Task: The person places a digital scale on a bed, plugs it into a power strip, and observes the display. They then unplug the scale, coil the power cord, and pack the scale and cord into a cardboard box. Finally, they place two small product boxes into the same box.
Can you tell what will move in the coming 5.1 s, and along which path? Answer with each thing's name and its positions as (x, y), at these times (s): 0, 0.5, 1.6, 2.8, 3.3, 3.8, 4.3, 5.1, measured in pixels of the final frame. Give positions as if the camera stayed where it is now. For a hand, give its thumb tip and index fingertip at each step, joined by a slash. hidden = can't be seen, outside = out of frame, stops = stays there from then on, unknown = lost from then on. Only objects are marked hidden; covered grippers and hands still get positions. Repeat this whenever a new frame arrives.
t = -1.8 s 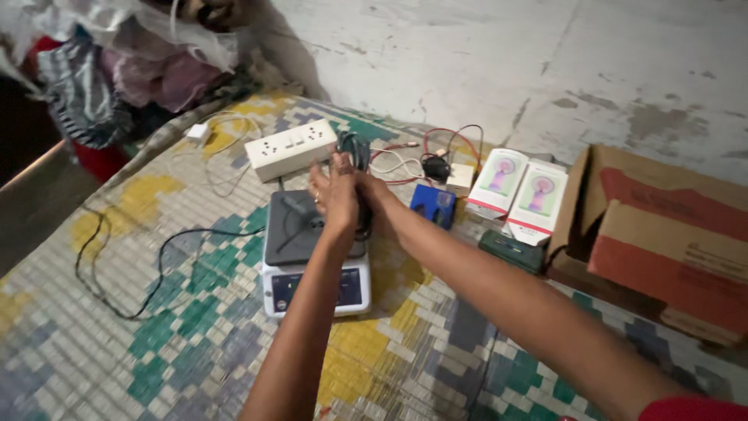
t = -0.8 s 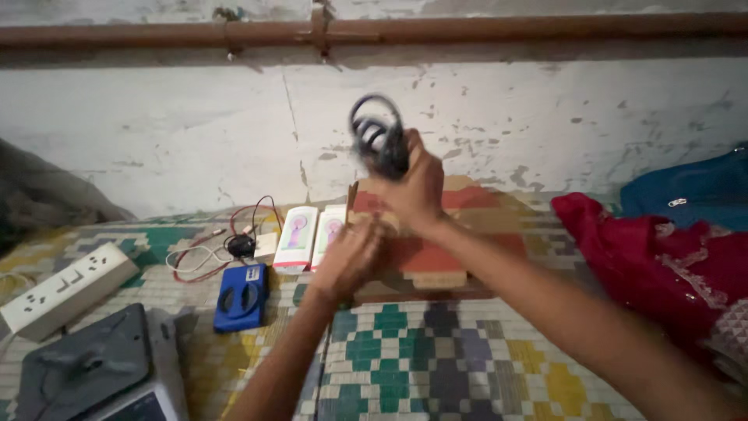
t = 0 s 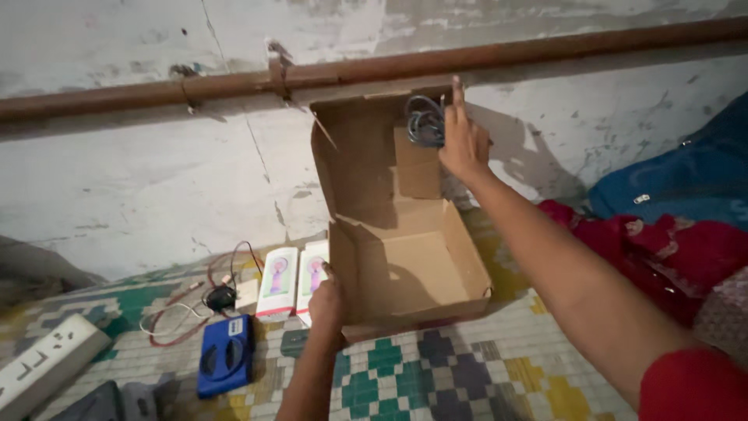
coiled black power cord: (427, 123) (424, 131) (447, 305) stops
white digital scale with grey top: (103, 406) (103, 406) (103, 406) outside (133, 373) (387, 277) (370, 241) (411, 284)
brown and red cardboard box: (400, 240) (410, 256) (393, 244) stops
left hand: (335, 293)/(322, 264) (338, 323)/(330, 295) (167, 310)/(139, 290) outside (47, 373)/(80, 360) (358, 263)/(361, 269) (324, 250)/(335, 241) (367, 268)/(381, 263)
right hand: (448, 146)/(451, 102) (434, 151)/(441, 121) (236, 290)/(246, 260) outside (189, 314)/(184, 325) (414, 226)/(405, 235) (435, 225)/(421, 241) (431, 228)/(424, 243)

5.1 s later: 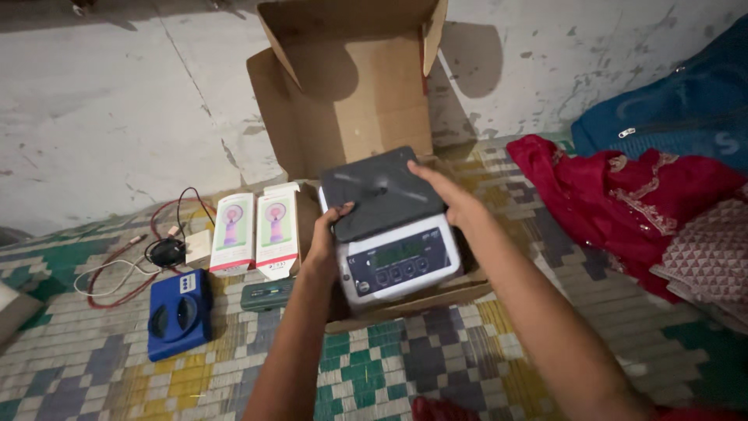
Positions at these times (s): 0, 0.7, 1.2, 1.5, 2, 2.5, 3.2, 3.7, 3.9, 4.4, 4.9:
white digital scale with grey top: (389, 227) (382, 242) (383, 232) (391, 236) (396, 228) (396, 228) (396, 228) (396, 228) (396, 228) (396, 228) (405, 233)
left hand: (339, 211)/(356, 205) (338, 226)/(353, 227) (351, 222)/(335, 224) (309, 198)/(305, 195) (278, 221)/(275, 215) (274, 224)/(277, 223) (308, 211)/(301, 214) (299, 209)/(289, 208) (291, 203)/(290, 210) (274, 220)/(268, 220) (413, 219)/(413, 189)
right hand: (412, 165)/(404, 182) (403, 193)/(423, 197) (406, 189)/(415, 201) (337, 223)/(337, 225) (312, 233)/(331, 238) (315, 229)/(305, 254) (320, 236)/(312, 238) (319, 219)/(314, 222) (284, 210)/(277, 196) (310, 259)/(288, 243) (451, 194)/(441, 182)

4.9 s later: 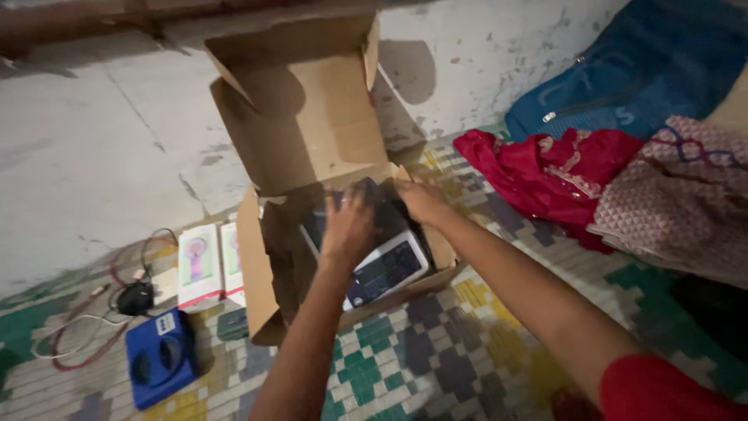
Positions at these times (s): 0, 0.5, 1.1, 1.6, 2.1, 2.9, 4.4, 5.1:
white digital scale with grey top: (369, 243) (358, 241) (345, 249) (361, 241) (356, 252) stops
brown and red cardboard box: (333, 199) (326, 206) (355, 206) (342, 208) (339, 216) (345, 217) (354, 209) (352, 218)
left hand: (374, 229)/(370, 201) (417, 242)/(400, 202) (395, 247)/(379, 211) (364, 224)/(350, 204) (346, 270)/(323, 236) (296, 266)/(269, 256) (261, 114)/(228, 90) (307, 253)/(295, 257)
right hand: (408, 198)/(396, 188) (391, 192)/(388, 184) (439, 140)/(433, 142) (425, 124)/(427, 138) (389, 130)/(383, 141) (385, 201)/(391, 191) (395, 73)/(382, 54) (400, 106)/(389, 85)

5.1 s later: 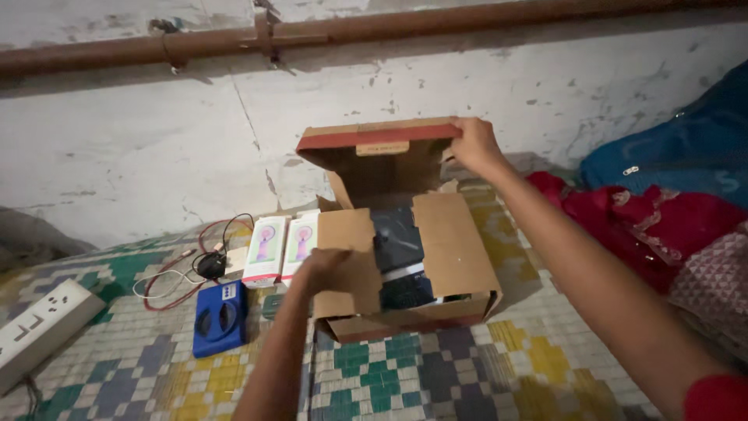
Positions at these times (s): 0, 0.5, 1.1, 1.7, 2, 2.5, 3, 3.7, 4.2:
brown and red cardboard box: (397, 234) (397, 236) (398, 231) (393, 231) (396, 237) (397, 238) (394, 258) (388, 234) (396, 225)
left hand: (352, 256)/(342, 259) (368, 283)/(333, 268) (371, 282)/(332, 269) (381, 276)/(342, 246) (343, 300)/(323, 259) (301, 262)/(285, 244) (297, 271)/(283, 242) (299, 263)/(291, 234) (337, 268)/(319, 239)
right hand: (457, 142)/(450, 123) (424, 119)/(439, 120) (422, 120)/(426, 117) (424, 117)/(427, 110) (431, 126)/(434, 117) (438, 147)/(467, 116) (334, 266)/(322, 259) (342, 250)/(337, 237) (355, 256)/(351, 236)

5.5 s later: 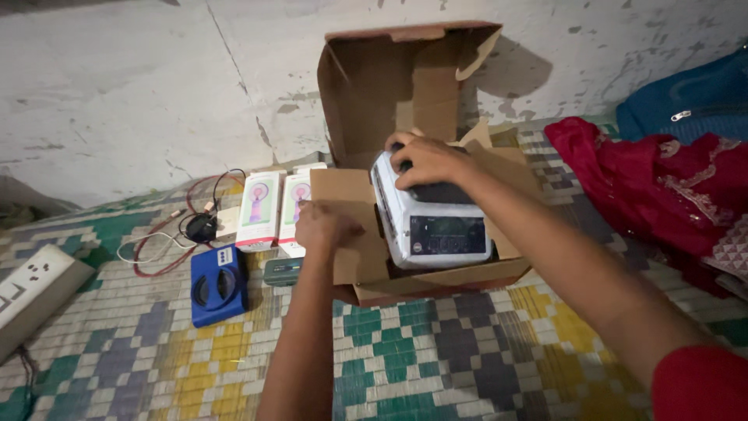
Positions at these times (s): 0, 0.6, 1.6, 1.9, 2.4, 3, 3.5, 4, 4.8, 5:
coiled black power cord: hidden hidden (490, 213) (490, 225) (481, 198) (448, 193) (470, 228) (474, 216) stops
white digital scale with grey top: (432, 210) (441, 202) (473, 203) (475, 204) (475, 204) (475, 204) (475, 204) (395, 213) stops
brown and red cardboard box: (421, 181) (435, 177) (421, 170) (420, 179) (420, 174) (401, 174) (398, 176) (399, 171) (408, 174) (412, 175)
left hand: (363, 229)/(310, 210) (357, 220)/(344, 210) (464, 242)/(473, 204) (482, 228)/(479, 218) (454, 212)/(469, 191) (422, 217)/(440, 198) (443, 224)/(447, 217) (343, 189)/(314, 187) (341, 193)/(335, 162) (348, 190)/(341, 156)
right hand: (402, 188)/(400, 177) (388, 212)/(385, 197) (502, 183)/(526, 166) (545, 152)/(528, 163) (506, 170)/(523, 165) (473, 202)/(525, 157) (464, 184)/(479, 172) (454, 201)/(470, 190) (488, 174)/(498, 156) (488, 177)/(496, 141)

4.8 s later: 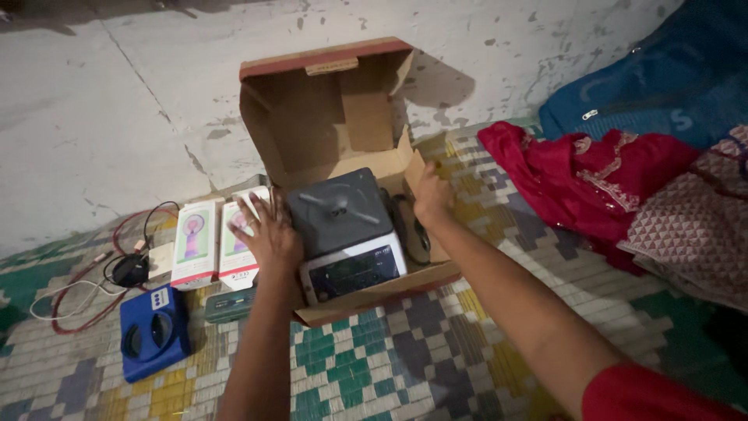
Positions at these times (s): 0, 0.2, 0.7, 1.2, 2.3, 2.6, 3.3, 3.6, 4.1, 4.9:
white digital scale with grey top: (346, 235) (346, 235) (363, 231) (371, 232) (383, 217) stops
brown and red cardboard box: (351, 193) (353, 194) (368, 196) (380, 195) (382, 196) (373, 186) (377, 176) (377, 197) (375, 224) (374, 212)
left hand: (283, 220)/(273, 190) (291, 217)/(279, 183) (302, 207)/(289, 171) (385, 196)/(362, 185) (323, 245)/(290, 222) (305, 231)/(295, 227) (270, 92)/(275, 66) (278, 179)/(277, 152) (334, 260)/(276, 220) (311, 252)/(306, 199)
right hand: (429, 183)/(436, 166) (427, 187)/(428, 153) (381, 196)/(388, 190) (390, 190)/(395, 185) (435, 165)/(445, 161) (443, 196)/(446, 190) (417, 79)/(407, 48) (444, 149)/(437, 113) (451, 224)/(445, 170) (426, 227)/(408, 166)

